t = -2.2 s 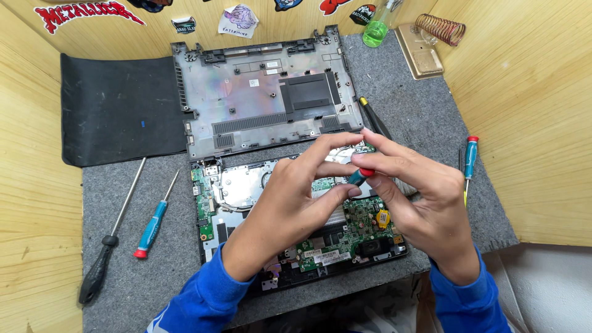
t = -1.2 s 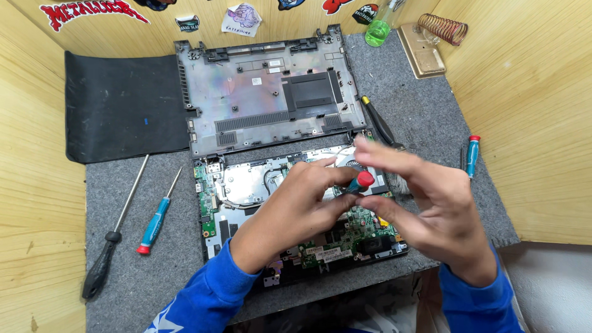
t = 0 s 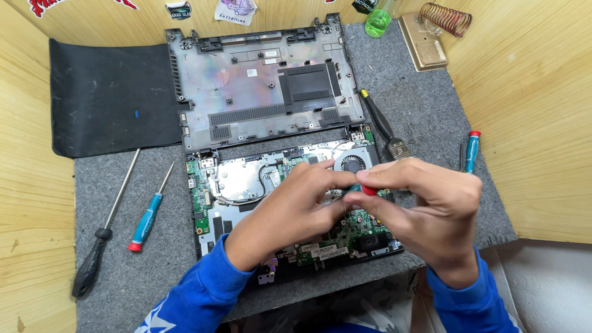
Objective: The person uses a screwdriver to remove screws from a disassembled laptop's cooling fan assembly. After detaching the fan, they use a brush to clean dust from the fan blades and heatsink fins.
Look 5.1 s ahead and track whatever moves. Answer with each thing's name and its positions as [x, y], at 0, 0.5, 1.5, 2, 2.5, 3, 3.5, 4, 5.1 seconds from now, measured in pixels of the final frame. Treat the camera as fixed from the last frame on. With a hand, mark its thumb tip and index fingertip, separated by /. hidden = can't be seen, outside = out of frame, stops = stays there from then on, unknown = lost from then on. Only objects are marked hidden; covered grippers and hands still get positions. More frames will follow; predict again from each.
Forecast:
teal precision screwdriver with red cap: [357, 189] [354, 190] [359, 193] [381, 188] [405, 211] [395, 212] [372, 214] [387, 217] [408, 274]
left hand: [360, 198]/[363, 202] [354, 202]/[357, 195] [361, 205]/[370, 192] [324, 183]/[332, 158] [321, 232]/[309, 197] [324, 233]/[310, 197] [322, 237]/[310, 191] [168, 274]/[157, 260] [325, 246]/[335, 253]
right hand: [345, 196]/[362, 181] [354, 206]/[350, 158] [350, 201]/[344, 181] [348, 178]/[390, 189] [415, 192]/[426, 203] [401, 192]/[410, 205] [345, 203]/[364, 209] [387, 226]/[405, 210] [413, 286]/[441, 280]

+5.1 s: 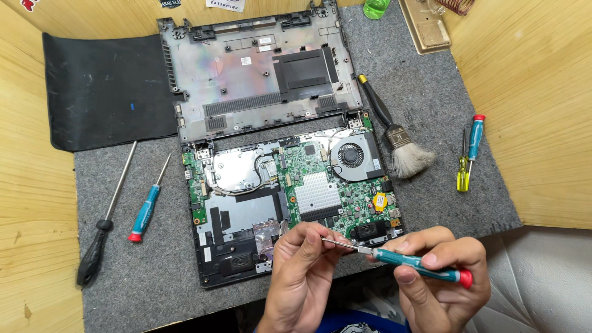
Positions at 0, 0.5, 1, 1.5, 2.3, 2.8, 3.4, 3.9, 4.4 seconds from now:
teal precision screwdriver with red cap: [400, 259] [390, 236] [410, 219] [402, 214] [354, 196] [360, 196] [358, 204] [361, 204] [358, 212]
left hand: [317, 233]/[328, 239] [330, 233]/[336, 232] [297, 220]/[311, 200] [271, 220]/[285, 206] [344, 208]/[343, 205] [360, 213]/[361, 185] [357, 213]/[359, 203] [363, 213]/[364, 204] [354, 219]/[368, 205]
right hand: [404, 271]/[432, 265] [399, 238]/[411, 230] [418, 222]/[432, 214] [393, 216]/[411, 211] [349, 222]/[360, 169] [348, 206]/[366, 186] [364, 208]/[355, 191] [349, 211]/[362, 195] [358, 220]/[358, 203]

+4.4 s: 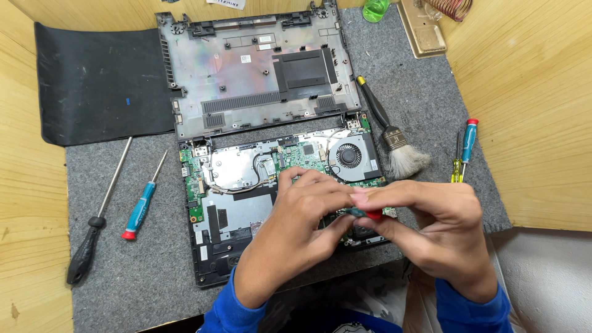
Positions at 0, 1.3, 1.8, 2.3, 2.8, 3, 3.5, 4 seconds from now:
teal precision screwdriver with red cap: [359, 212] [413, 170] [384, 213] [420, 207] [406, 200] [405, 199] [401, 194] [402, 193]
opened laptop with exposed motherboard: [288, 196] [288, 196] [285, 204] [281, 209] [275, 215] stops
left hand: [354, 219]/[368, 205] [318, 226]/[295, 177] [205, 275]/[169, 252] unknown
right hand: [359, 220]/[360, 203] [420, 171]/[443, 155] [410, 200]/[413, 193] [443, 205]/[456, 197] [408, 201]/[434, 195] [404, 202]/[431, 196] [401, 195]/[427, 185] [401, 195]/[428, 188]

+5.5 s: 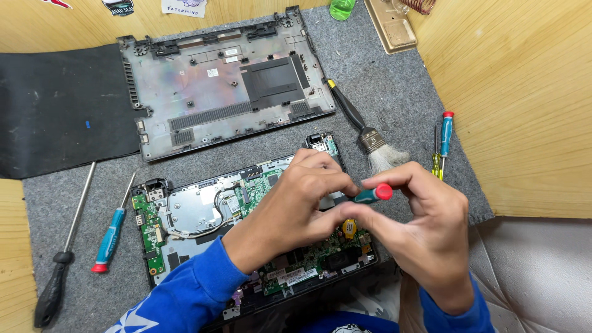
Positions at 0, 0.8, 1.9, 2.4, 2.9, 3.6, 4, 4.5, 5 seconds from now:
teal precision screwdriver with red cap: [366, 196] [353, 197] [369, 199] [372, 199] [375, 203] stops
left hand: [351, 206]/[353, 199] [361, 214]/[349, 203] [358, 208]/[374, 197] [359, 208]/[373, 206] [358, 210]/[377, 207] stops
right hand: [346, 207]/[365, 182] [338, 207]/[363, 193] [352, 197]/[376, 198] [357, 197]/[381, 199] [357, 200]/[385, 209] [358, 198]/[389, 206] [359, 197]/[389, 208] [359, 197]/[389, 207] [355, 195]/[391, 214]

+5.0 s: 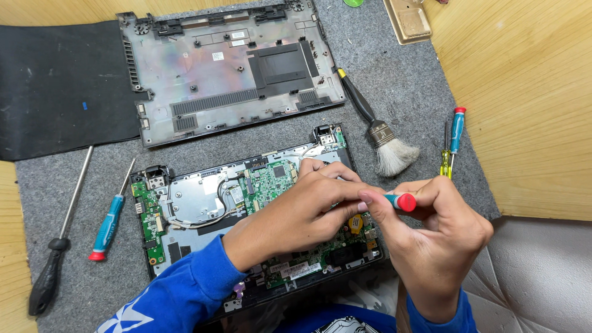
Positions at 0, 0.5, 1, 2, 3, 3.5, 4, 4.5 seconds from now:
teal precision screwdriver with red cap: [390, 201] [388, 191] [381, 191] [370, 190] [384, 193] [400, 190] [388, 186] [382, 196]
left hand: [366, 207]/[388, 203] [369, 217]/[362, 206] [366, 207]/[378, 199] [362, 205]/[361, 201] [347, 181]/[358, 182] [336, 176]/[347, 177] [334, 177]/[345, 178] [345, 179]/[358, 172]
right hand: [367, 190]/[404, 211] [363, 171]/[404, 206] [376, 190]/[387, 175] [369, 197]/[367, 179] [381, 196]/[383, 186] [399, 189]/[403, 176] [379, 193]/[391, 165] [372, 199]/[380, 187]

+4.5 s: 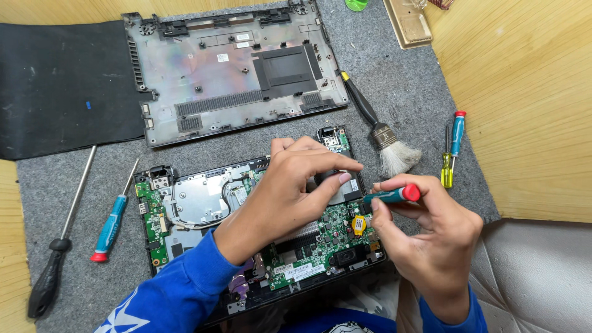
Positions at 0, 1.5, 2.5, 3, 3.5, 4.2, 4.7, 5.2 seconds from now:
teal precision screwdriver with red cap: [386, 197] [392, 197] [396, 195] [407, 187] [407, 186] [407, 191] [390, 192] [382, 196]
left hand: [349, 179]/[362, 173] [416, 202]/[397, 206] [395, 199]/[420, 181] [341, 201]/[358, 153] [326, 207]/[332, 160] [327, 209]/[328, 161] [328, 209]/[329, 162] [332, 204]/[341, 157]
right hand: [376, 200]/[384, 188] [401, 209]/[399, 209] [387, 197]/[393, 195] [383, 184]/[404, 184] [389, 173]/[408, 186] [384, 170]/[410, 192] [360, 179]/[383, 190] [358, 179]/[378, 196]

